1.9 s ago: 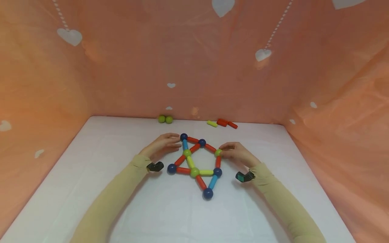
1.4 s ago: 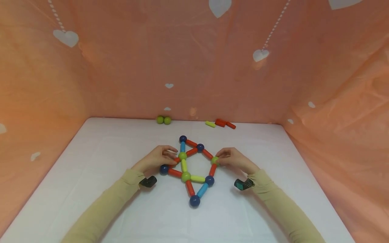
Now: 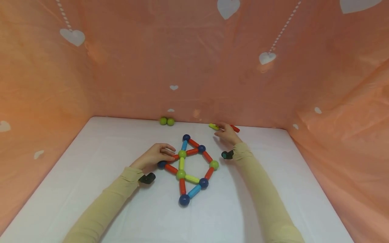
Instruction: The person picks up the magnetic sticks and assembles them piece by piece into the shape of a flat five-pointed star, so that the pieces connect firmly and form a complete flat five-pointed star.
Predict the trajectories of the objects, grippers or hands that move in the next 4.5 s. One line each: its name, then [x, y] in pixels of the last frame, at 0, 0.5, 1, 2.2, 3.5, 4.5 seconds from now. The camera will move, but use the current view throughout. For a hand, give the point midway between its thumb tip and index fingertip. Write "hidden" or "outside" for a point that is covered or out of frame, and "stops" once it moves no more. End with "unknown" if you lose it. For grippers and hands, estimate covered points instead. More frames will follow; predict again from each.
lime green magnetic stick: [214, 126] [212, 129] [211, 129] [210, 141] [210, 146] [210, 146]
right hand: [213, 129] [211, 130] [211, 130] [209, 141] [228, 132] [236, 129]

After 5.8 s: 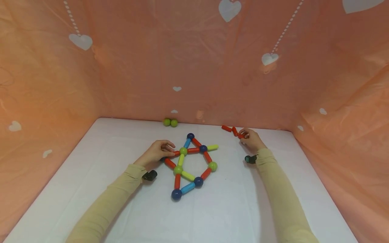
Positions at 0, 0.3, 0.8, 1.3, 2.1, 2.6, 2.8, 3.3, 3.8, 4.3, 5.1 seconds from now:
magnetic stick and ball star frame: [187, 164] [187, 164] [187, 164] [187, 164] [187, 164] [188, 164] [188, 164] [188, 164] [193, 165] [200, 164] [200, 164]
dark blue magnetic ball: [191, 137] [191, 137] [191, 137] [191, 137] [191, 137] [191, 137] [191, 137] [191, 137] [179, 139] [171, 148] [172, 148]
lime green magnetic stick: [213, 147] [213, 147] [213, 147] [213, 147] [213, 147] [213, 147] [213, 147] [213, 147] [205, 140] [193, 137] [194, 138]
red magnetic stick: [241, 136] [241, 137] [234, 144] [226, 158] [222, 163] [223, 163] [223, 163] [223, 163] [220, 150] [212, 139] [212, 139]
left hand: [172, 152] [173, 152] [173, 152] [173, 152] [173, 151] [178, 149] [180, 148] [181, 148] [176, 149] [173, 155] [167, 143]
right hand: [237, 138] [235, 139] [229, 145] [220, 160] [218, 163] [228, 156] [225, 162] [216, 172] [218, 157] [218, 148] [223, 165]

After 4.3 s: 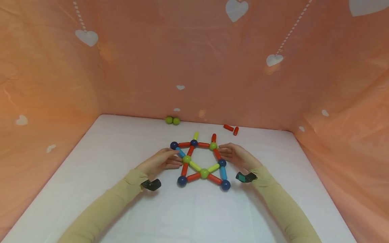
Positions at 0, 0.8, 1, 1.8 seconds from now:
dark blue magnetic ball: [174, 146] [175, 146] [175, 146] [177, 171]
lime green magnetic stick: [196, 136] [196, 136] [196, 136] [183, 147]
red magnetic stick: [214, 138] [214, 138] [214, 138] [197, 137]
left hand: [175, 153] [170, 141] [171, 143] [171, 166]
right hand: [220, 147] [224, 164] [224, 163] [225, 148]

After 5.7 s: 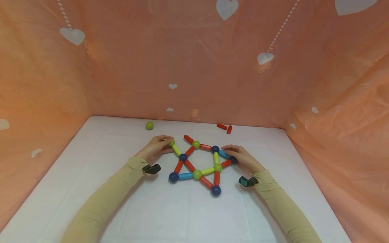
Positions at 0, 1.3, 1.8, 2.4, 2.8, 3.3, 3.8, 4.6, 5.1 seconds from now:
green magnetic ball: [171, 142] [177, 140] [178, 140] [178, 141] [177, 141] [177, 141] [177, 143] [177, 142] [179, 141]
left hand: [170, 139] [177, 136] [175, 137] [174, 138] [174, 138] [174, 140] [174, 141] [179, 154] [177, 155]

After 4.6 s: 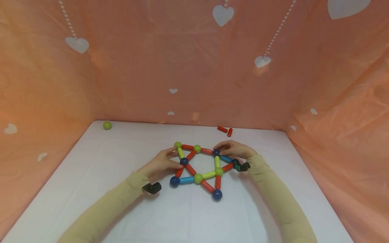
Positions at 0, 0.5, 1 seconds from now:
dark blue magnetic ball: [174, 182] [172, 178] [165, 160]
lime green magnetic stick: [181, 153] [181, 151] [187, 142]
red magnetic stick: [187, 147] [189, 146] [196, 142]
green magnetic ball: [177, 145] [180, 143] [190, 136]
left hand: [180, 156] [178, 157] [173, 149]
right hand: [214, 152] [215, 154] [215, 161]

